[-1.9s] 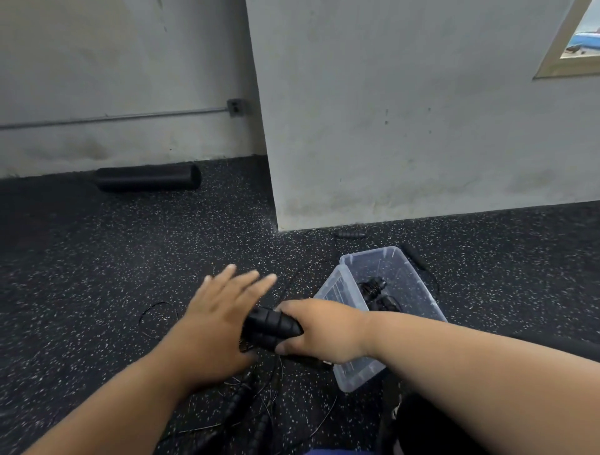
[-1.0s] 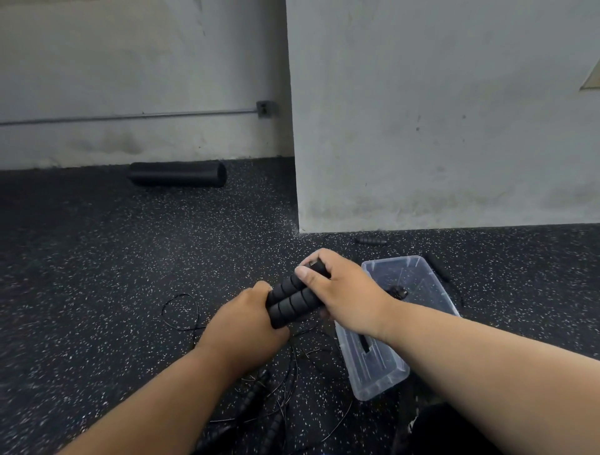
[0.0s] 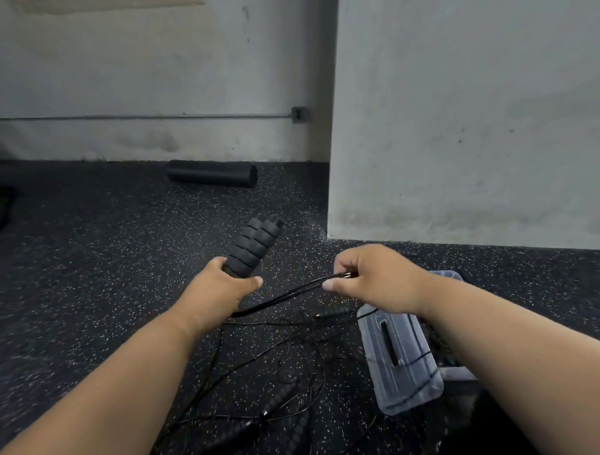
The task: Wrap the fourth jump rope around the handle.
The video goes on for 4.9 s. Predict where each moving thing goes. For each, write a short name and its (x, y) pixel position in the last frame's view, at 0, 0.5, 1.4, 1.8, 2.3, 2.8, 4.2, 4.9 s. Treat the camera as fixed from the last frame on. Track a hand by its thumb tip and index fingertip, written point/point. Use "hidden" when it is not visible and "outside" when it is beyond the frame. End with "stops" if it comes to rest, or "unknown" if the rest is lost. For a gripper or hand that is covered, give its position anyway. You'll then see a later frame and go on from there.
black jump rope with ribbed foam handles: (249, 255) (321, 327) (299, 283) (297, 290) (199, 234) (265, 330) (279, 271) (298, 290)
left hand: (264, 275)/(248, 266) (304, 360)/(295, 325) (299, 327)/(301, 302) (280, 341)/(287, 324) (216, 267)/(210, 259) (245, 341)/(254, 318) (278, 312)/(272, 258) (292, 337)/(299, 284)
right hand: (322, 284)/(349, 285) (307, 276)/(336, 264) (292, 272)/(290, 290) (279, 287)/(278, 292) (312, 325)/(307, 331) (294, 278)/(296, 273) (305, 317)/(314, 326) (315, 307)/(314, 309)

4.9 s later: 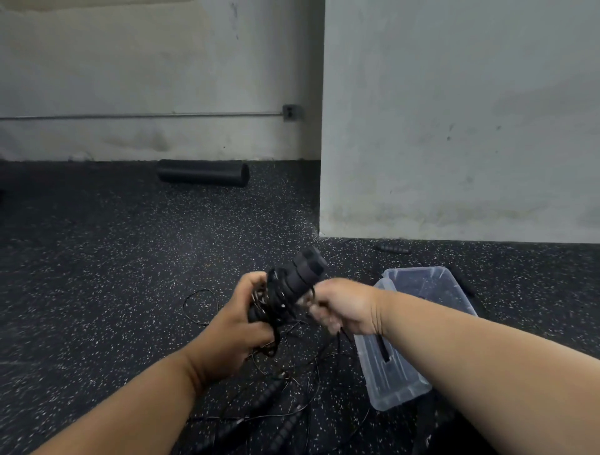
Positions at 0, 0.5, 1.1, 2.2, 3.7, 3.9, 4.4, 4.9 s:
black jump rope with ribbed foam handles: (283, 289) (248, 290) (318, 333) (261, 286) (267, 291) (267, 290) (267, 289) (288, 295)
left hand: (276, 336)/(283, 283) (244, 318)/(242, 284) (297, 361)/(309, 313) (269, 314)/(266, 301) (288, 304)/(266, 298) (292, 296)/(271, 294) (291, 300)/(285, 298) (291, 332)/(300, 314)
right hand: (301, 305)/(300, 308) (288, 337)/(289, 341) (302, 301)/(314, 309) (291, 287)/(292, 297) (275, 350)/(274, 344) (275, 334)/(280, 335) (265, 324)/(299, 320) (317, 268)/(322, 263)

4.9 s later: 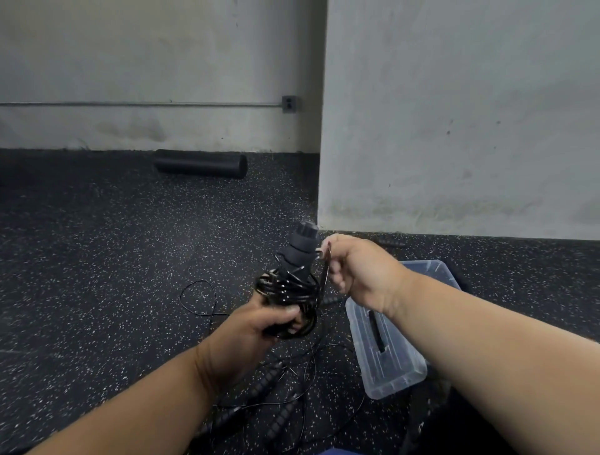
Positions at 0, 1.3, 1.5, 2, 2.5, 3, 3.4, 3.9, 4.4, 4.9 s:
black jump rope with ribbed foam handles: (291, 283) (288, 296) (286, 300) (283, 300) (282, 304) (276, 292) (277, 291) (278, 288) (288, 289) (279, 304)
left hand: (293, 319)/(302, 302) (313, 308)/(283, 287) (310, 308)/(284, 289) (305, 309)/(280, 289) (304, 312)/(274, 293) (298, 305)/(270, 288) (297, 312)/(274, 290) (296, 317)/(278, 283) (319, 319)/(280, 290) (304, 324)/(287, 303)
right hand: (319, 257)/(324, 252) (313, 267)/(299, 269) (303, 270)/(290, 275) (308, 271)/(298, 272) (301, 284)/(300, 275) (302, 287)/(307, 282) (295, 273)/(290, 278) (294, 282)/(303, 279) (310, 280)/(321, 281) (297, 285)/(289, 289)

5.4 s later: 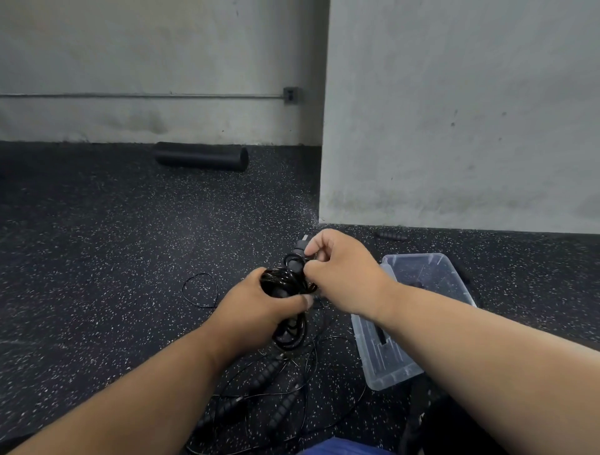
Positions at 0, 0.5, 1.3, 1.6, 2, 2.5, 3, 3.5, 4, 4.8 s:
black jump rope with ribbed foam handles: (289, 289) (291, 276) (302, 284) (308, 291) (302, 302) (298, 310) (298, 320) (307, 312) (307, 309) (310, 300)
left hand: (314, 301)/(289, 286) (298, 274)/(310, 288) (308, 315)/(334, 303) (307, 295)/(322, 283) (326, 304)/(311, 279) (324, 314)/(304, 302) (322, 328)/(306, 307) (330, 324)/(315, 296) (328, 320)/(314, 296) (331, 301)/(317, 269)
right hand: (313, 266)/(308, 259) (326, 236)/(328, 234) (314, 247)/(315, 242) (316, 250)/(317, 243) (310, 264)/(319, 262) (323, 252)/(322, 255) (304, 286)/(308, 282) (314, 259)/(313, 275) (312, 253)/(315, 272) (316, 259)/(313, 268)

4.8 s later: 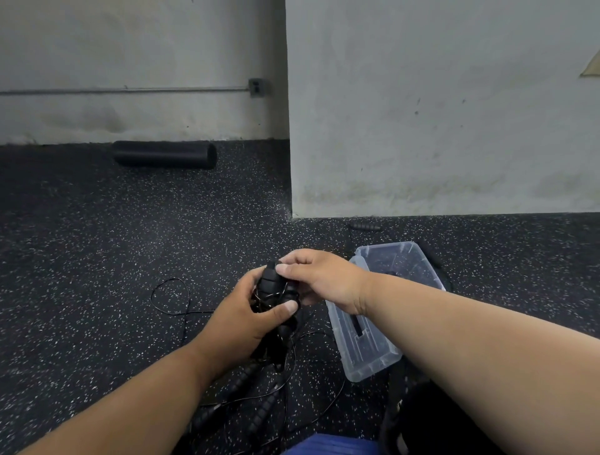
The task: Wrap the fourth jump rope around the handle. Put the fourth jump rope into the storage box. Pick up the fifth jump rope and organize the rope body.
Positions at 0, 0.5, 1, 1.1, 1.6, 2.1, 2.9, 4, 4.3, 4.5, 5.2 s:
black jump rope with ribbed foam handles: (274, 305) (343, 256) (400, 272) (398, 273) (392, 280) (385, 278) (373, 271) (385, 278) stops
black jump rope with foam handles: (230, 398) (230, 398) (230, 398) (230, 398) (230, 398) (230, 398) (230, 398) (230, 398) (239, 384) (237, 332) (222, 278)
left hand: (295, 305)/(280, 272) (299, 286)/(289, 268) (300, 297)/(301, 285) (298, 294)/(298, 283) (289, 283)/(290, 273) (284, 283)/(286, 274) (281, 285)/(282, 277) (242, 308)/(243, 300) (236, 314)/(234, 306) (229, 316)/(217, 297) (256, 272)/(270, 298)
right hand: (278, 261)/(276, 271) (353, 223)/(350, 228) (421, 258)/(419, 261) (419, 260)/(419, 266) (412, 280)/(410, 281) (401, 280)/(399, 279) (382, 267)/(378, 269) (306, 380)/(288, 371) (255, 344)/(269, 347) (235, 282)/(250, 282) (225, 196)/(229, 212)

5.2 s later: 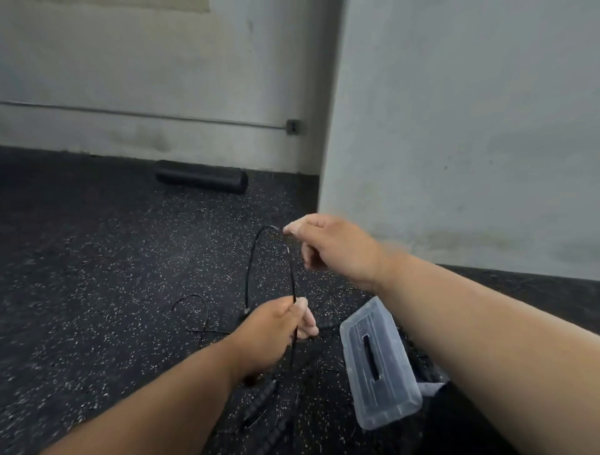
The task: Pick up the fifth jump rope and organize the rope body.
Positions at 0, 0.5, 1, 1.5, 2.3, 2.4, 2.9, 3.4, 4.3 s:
black jump rope with foam handles: (262, 300) (264, 318) (268, 306) (256, 300) (274, 300) (283, 299) (282, 281) (268, 310) (292, 299)
left hand: (303, 299)/(312, 325) (237, 260)/(263, 274) (273, 279)/(289, 304) (210, 222)/(240, 233) (241, 230)/(260, 236) (237, 225)/(256, 229) (288, 279)/(304, 283) (247, 232)/(267, 236) (289, 302)/(296, 302)
right hand: (290, 227)/(289, 241) (291, 329)/(290, 350) (309, 211)/(286, 231) (284, 309)/(287, 328) (283, 292)/(285, 311) (291, 264)/(288, 284) (301, 186)/(282, 206) (300, 253)/(300, 282) (326, 183)/(317, 210)

